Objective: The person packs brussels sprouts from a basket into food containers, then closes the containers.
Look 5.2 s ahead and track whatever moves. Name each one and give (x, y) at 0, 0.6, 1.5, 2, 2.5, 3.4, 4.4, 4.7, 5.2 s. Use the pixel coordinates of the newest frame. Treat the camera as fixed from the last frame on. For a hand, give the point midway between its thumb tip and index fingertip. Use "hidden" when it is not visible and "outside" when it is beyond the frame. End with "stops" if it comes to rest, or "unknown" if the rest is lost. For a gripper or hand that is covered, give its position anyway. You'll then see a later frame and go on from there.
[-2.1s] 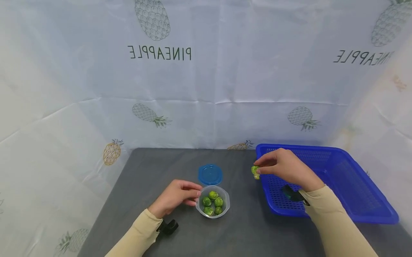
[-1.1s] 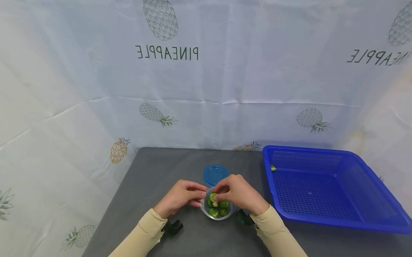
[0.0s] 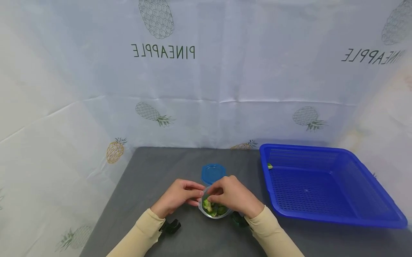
small green brussels sprout: (270, 166) (270, 166) (269, 166) (270, 166) (270, 168) (270, 167) (264, 168) (235, 174) (213, 193)
right hand: (207, 200) (262, 167) (271, 166) (272, 168) (272, 169) (271, 169) (266, 171) (237, 178) (214, 198)

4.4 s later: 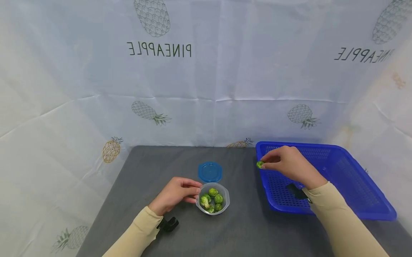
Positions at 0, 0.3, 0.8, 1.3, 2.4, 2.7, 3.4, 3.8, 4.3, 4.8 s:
small green brussels sprout: (260, 165) (232, 171) (211, 190) (211, 195) stops
blue plastic lid: (210, 172) (210, 172) (210, 172) (210, 172) (210, 172) (210, 172) (210, 170) (211, 168) (211, 163) (207, 175)
left hand: (200, 190) (200, 190) (199, 189) (199, 188) (197, 184) (196, 171) (199, 170) (199, 169) (197, 164) (193, 174)
right hand: (262, 168) (234, 175) (211, 195) (211, 198) (223, 170) (223, 170) (221, 170) (224, 168) (225, 160) (223, 174)

